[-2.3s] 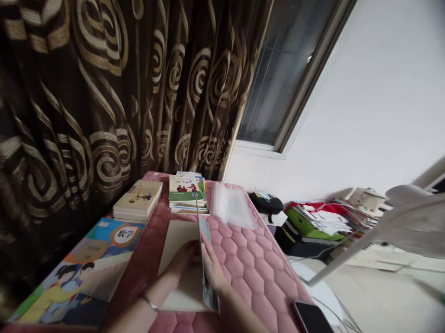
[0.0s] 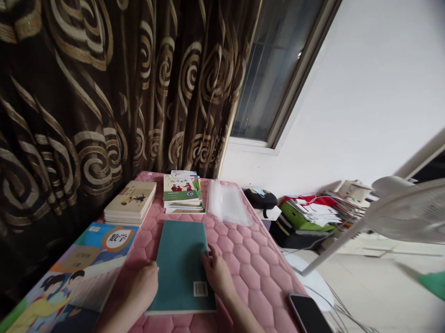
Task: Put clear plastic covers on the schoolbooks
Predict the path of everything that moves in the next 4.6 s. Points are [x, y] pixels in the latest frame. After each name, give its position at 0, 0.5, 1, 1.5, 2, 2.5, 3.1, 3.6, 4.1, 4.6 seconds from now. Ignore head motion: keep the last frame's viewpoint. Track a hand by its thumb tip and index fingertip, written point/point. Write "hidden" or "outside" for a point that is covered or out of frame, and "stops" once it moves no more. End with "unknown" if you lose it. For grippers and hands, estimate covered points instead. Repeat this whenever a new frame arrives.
teal schoolbook: [182, 263] [193, 251] stops
left hand: [152, 267]/[154, 274] [165, 255]/[167, 261] [197, 258]/[203, 244] [181, 266]/[181, 247] [187, 261]/[184, 245] [192, 227]/[191, 217] [190, 228]/[191, 217] [180, 233]/[180, 222] [193, 269]/[197, 250] [186, 268]/[191, 248]
right hand: [207, 254]/[205, 243] [213, 244]/[211, 236] [207, 254]/[203, 241] [197, 261]/[196, 244] [205, 267]/[206, 251] [206, 269]/[205, 252] [197, 223]/[199, 216] [199, 224]/[201, 216] [196, 229]/[197, 220] [198, 266]/[198, 250]

